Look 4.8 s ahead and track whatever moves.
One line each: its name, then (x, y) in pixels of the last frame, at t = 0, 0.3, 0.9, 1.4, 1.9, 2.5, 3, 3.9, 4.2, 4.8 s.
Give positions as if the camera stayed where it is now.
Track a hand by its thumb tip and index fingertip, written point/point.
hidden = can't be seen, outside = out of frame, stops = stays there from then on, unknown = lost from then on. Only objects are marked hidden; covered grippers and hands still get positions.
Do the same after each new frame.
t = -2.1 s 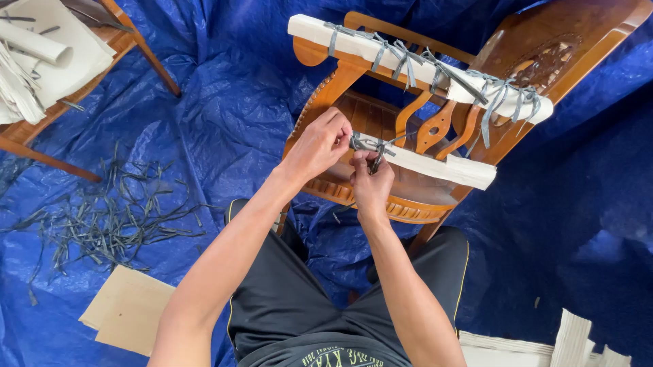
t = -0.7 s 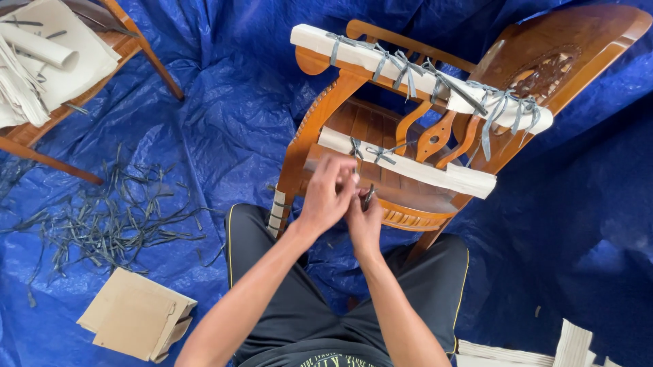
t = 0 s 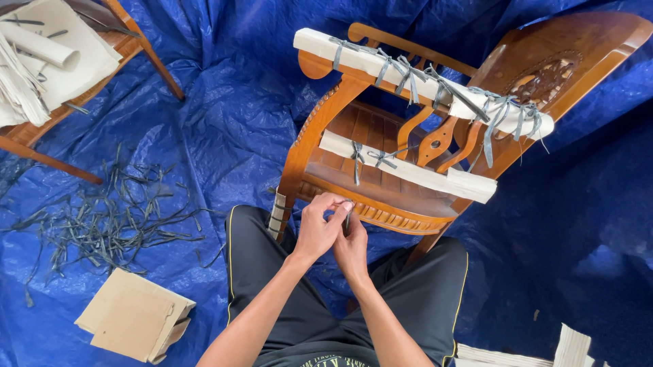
gray tying strip: (347, 218) (338, 212) (349, 201) (337, 200) (328, 208) (324, 228) (342, 223) (333, 213) (333, 209) (331, 219)
left hand: (348, 205)/(346, 203) (333, 191)/(338, 194) (326, 192)/(330, 191) (344, 210)/(350, 213) (322, 194)/(332, 205) (315, 186)/(316, 202) (339, 221)/(335, 225) (333, 214)/(329, 213) (320, 203)/(317, 193) (341, 228)/(337, 231)
right hand: (334, 219)/(335, 215) (333, 219)/(334, 225) (347, 219)/(339, 228) (344, 219)/(335, 216) (347, 219)/(337, 231) (342, 220)/(336, 234) (354, 218)/(346, 228) (356, 218)/(344, 227) (355, 218)/(345, 228) (346, 220)/(341, 229)

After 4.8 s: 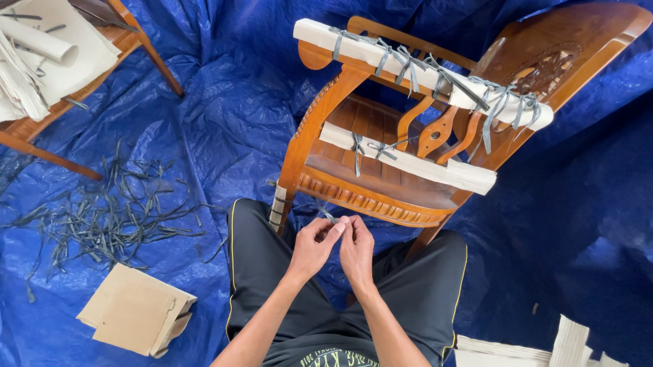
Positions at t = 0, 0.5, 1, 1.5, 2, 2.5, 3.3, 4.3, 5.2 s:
gray tying strip: (331, 217) (304, 206) (299, 206) stops
left hand: (341, 226)/(337, 229) (323, 215)/(327, 215) (302, 205)/(309, 205) (296, 203)/(301, 203) (310, 212)/(315, 215) (305, 210)/(311, 211) (292, 201)/(297, 200) (281, 201)/(286, 201) (269, 199)/(274, 200)
right hand: (346, 218)/(341, 228) (334, 221)/(332, 231) (335, 220)/(333, 231) (331, 221)/(330, 232) (323, 225)/(323, 232) (325, 224)/(324, 232) stops

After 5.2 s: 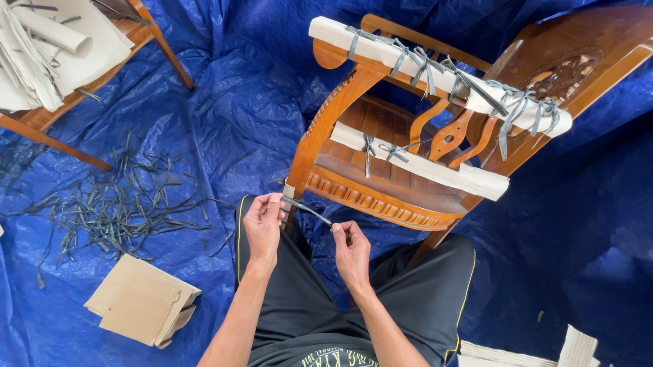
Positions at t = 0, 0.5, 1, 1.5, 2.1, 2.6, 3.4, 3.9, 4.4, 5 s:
gray tying strip: (306, 208) (320, 212) (320, 208) (321, 203) (353, 208) (352, 184) (360, 132) stops
left hand: (277, 197)/(281, 197) (273, 199)/(280, 203) (280, 203)/(287, 212) (284, 205)/(292, 214) (300, 199)/(303, 201) (349, 136)/(357, 116) (349, 143)/(353, 130) (356, 145)/(347, 136) (362, 135)/(354, 138) (363, 125)/(360, 131)
right hand: (335, 225)/(334, 233) (344, 223)/(340, 231) (343, 223)/(339, 231) (343, 223)/(339, 230) (356, 221)/(351, 224) (350, 191)/(343, 189) (356, 149)/(348, 145) (362, 145)/(349, 144) (361, 148)/(354, 157) (354, 151)/(349, 151)

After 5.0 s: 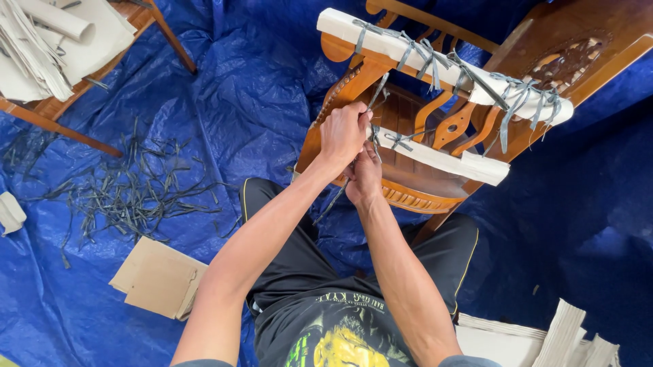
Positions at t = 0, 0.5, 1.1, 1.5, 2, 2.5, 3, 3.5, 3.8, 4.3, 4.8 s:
gray tying strip: (366, 117) (352, 138) (343, 133) (348, 127) (360, 125) (365, 129) (360, 150) (367, 145) (356, 131) (356, 130) (358, 127)
left hand: (370, 113)/(366, 119) (353, 120)/(355, 117) (350, 128)/(354, 122) (345, 133)/(352, 124) (348, 138)/(355, 134) (351, 136)/(362, 122) (353, 140)/(358, 118) (358, 137)/(360, 119) (355, 133)/(359, 123) (345, 127)/(346, 128) (368, 131)/(356, 138)
right hand: (360, 140)/(355, 140) (353, 140)/(347, 141) (355, 142)/(344, 147) (372, 111)/(360, 118) (381, 99)/(371, 93) (407, 86)/(385, 97) (366, 150)/(359, 145) (356, 134)/(350, 127) (353, 137)/(347, 135) (353, 159)/(343, 159) (352, 163)/(344, 165)

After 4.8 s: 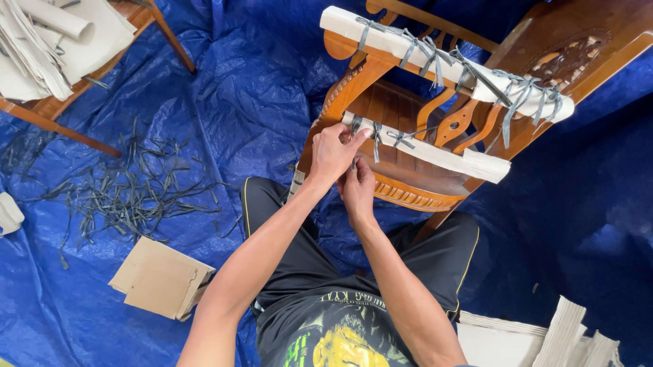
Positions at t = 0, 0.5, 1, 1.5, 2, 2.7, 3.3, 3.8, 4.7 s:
left hand: (366, 129)/(353, 136) (352, 133)/(351, 143) (348, 135)/(348, 150) (347, 130)/(344, 148) (324, 135)/(338, 140) (342, 137)/(336, 140) (336, 110)/(342, 107) (352, 133)/(350, 130) (329, 124)/(333, 125)
right hand: (350, 162)/(342, 164) (355, 158)/(345, 167) (346, 159)/(342, 157) (359, 135)/(350, 117) (359, 111)/(364, 109) (356, 122)/(356, 117) (354, 125)/(353, 123) (364, 134)/(359, 125) (366, 109)/(375, 109)

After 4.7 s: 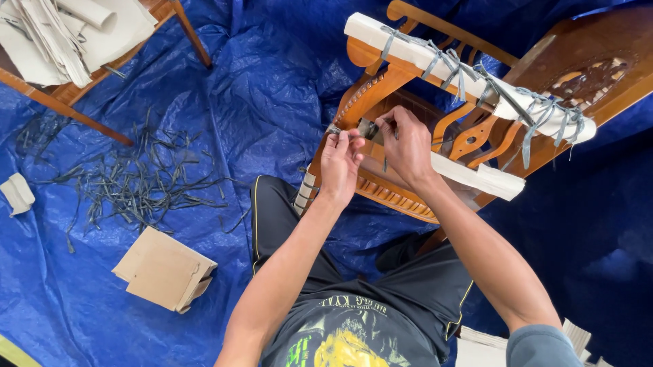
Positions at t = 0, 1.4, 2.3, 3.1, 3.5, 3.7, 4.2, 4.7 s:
gray tying strip: (365, 131) (373, 123) (380, 127) stops
left hand: (341, 132)/(345, 134) (363, 124)/(366, 115) (370, 125)/(371, 121) stops
right hand: (378, 121)/(387, 121) (370, 139)/(375, 134) (381, 130)/(386, 131) (380, 127)/(386, 131) (376, 130)/(379, 129) (372, 130)/(373, 131) (375, 128)/(369, 133) (383, 127)/(377, 134)

